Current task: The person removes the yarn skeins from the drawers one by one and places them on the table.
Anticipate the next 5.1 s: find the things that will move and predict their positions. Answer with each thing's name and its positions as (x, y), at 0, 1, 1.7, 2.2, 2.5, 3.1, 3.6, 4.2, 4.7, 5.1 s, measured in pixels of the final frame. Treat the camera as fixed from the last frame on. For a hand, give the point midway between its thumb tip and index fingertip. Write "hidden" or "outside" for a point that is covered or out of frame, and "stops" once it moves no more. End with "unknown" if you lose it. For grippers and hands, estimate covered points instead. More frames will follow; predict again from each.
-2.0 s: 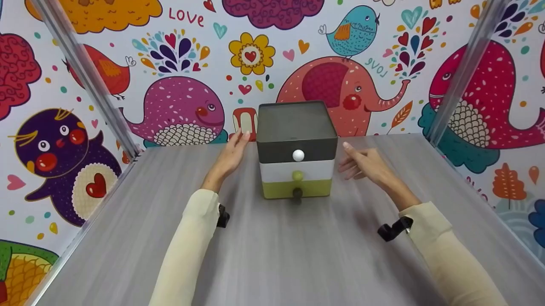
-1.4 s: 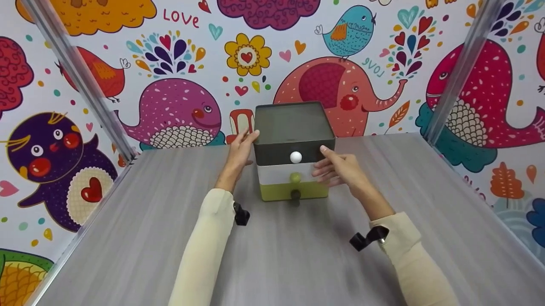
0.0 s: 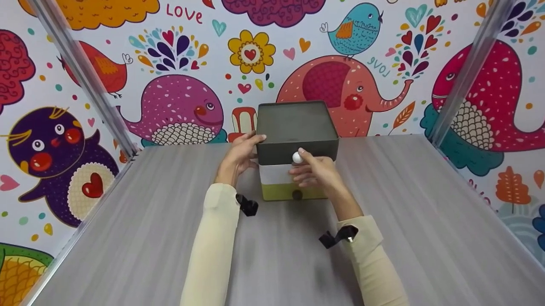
dark gray drawer with white knob: (297, 152) (297, 154) (299, 159) (301, 164) (301, 168) (302, 175) (303, 180) (304, 189) (305, 198) (305, 202)
right hand: (296, 162) (296, 164) (297, 171) (299, 179) (299, 185) (300, 192) (300, 197) (303, 208) (305, 218) (304, 223)

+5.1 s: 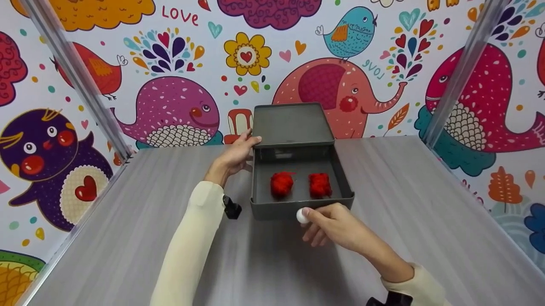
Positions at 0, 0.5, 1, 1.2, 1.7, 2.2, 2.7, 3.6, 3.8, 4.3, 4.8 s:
small red yarn skein: (319, 185) (319, 185) (319, 185) (319, 185) (319, 185) (318, 186) (318, 186) (327, 163) (331, 153) (354, 137) (354, 143)
right hand: (301, 224) (301, 226) (314, 214) (320, 197) (309, 186) (310, 190) (314, 190) (322, 169) (330, 158) (353, 142) (354, 147)

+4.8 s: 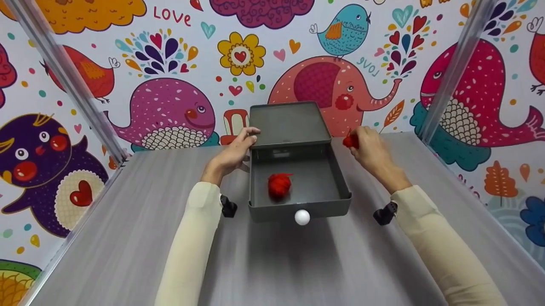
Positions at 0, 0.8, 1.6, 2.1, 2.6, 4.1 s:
small red yarn skein: (351, 141) (346, 159) (346, 165) stops
right hand: (351, 145) (345, 163) (347, 168) (345, 172) (343, 154) (329, 143)

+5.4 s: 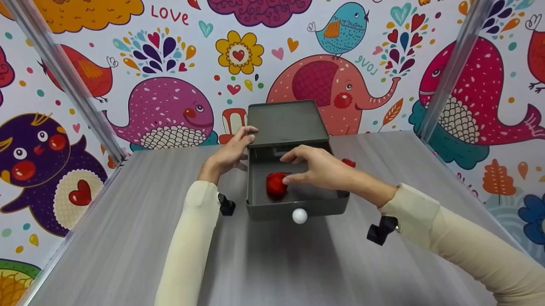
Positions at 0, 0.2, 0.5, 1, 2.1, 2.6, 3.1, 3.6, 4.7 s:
round red yarn skein: (277, 184) (277, 184) (277, 184) (277, 184) (279, 185) (281, 175) (291, 158) (305, 143) (348, 135)
right hand: (283, 176) (279, 179) (278, 182) (273, 182) (278, 187) (279, 179) (289, 163) (304, 146) (348, 140)

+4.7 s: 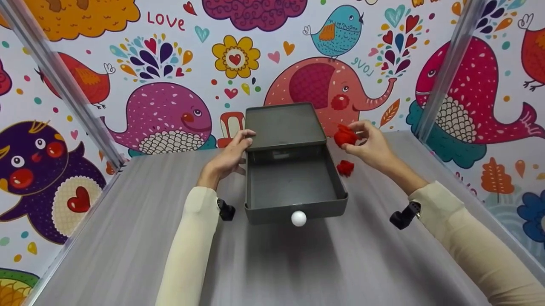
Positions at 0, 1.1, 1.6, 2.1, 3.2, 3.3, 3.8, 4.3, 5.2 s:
round red yarn skein: (345, 137) (364, 148) (366, 159) (366, 166) stops
right hand: (346, 141) (364, 151) (367, 162) (371, 169) (373, 161) (370, 159) (357, 160) (356, 162) (351, 193)

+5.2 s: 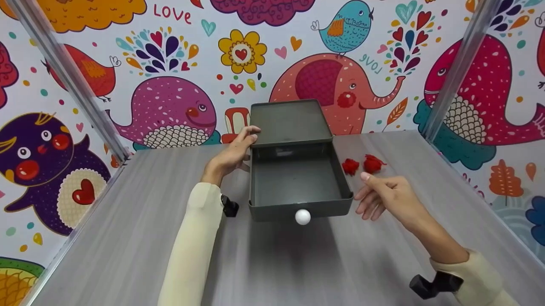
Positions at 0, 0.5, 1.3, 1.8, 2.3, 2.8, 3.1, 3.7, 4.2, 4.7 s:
dark gray drawer with white knob: (301, 206) (301, 206) (301, 206) (302, 206) (301, 205) (299, 197) (298, 191) (297, 178) (296, 168) (294, 163)
right hand: (357, 192) (336, 215) (305, 227) (296, 224) (297, 224) (295, 215) (294, 208) (293, 193) (292, 180) (290, 175)

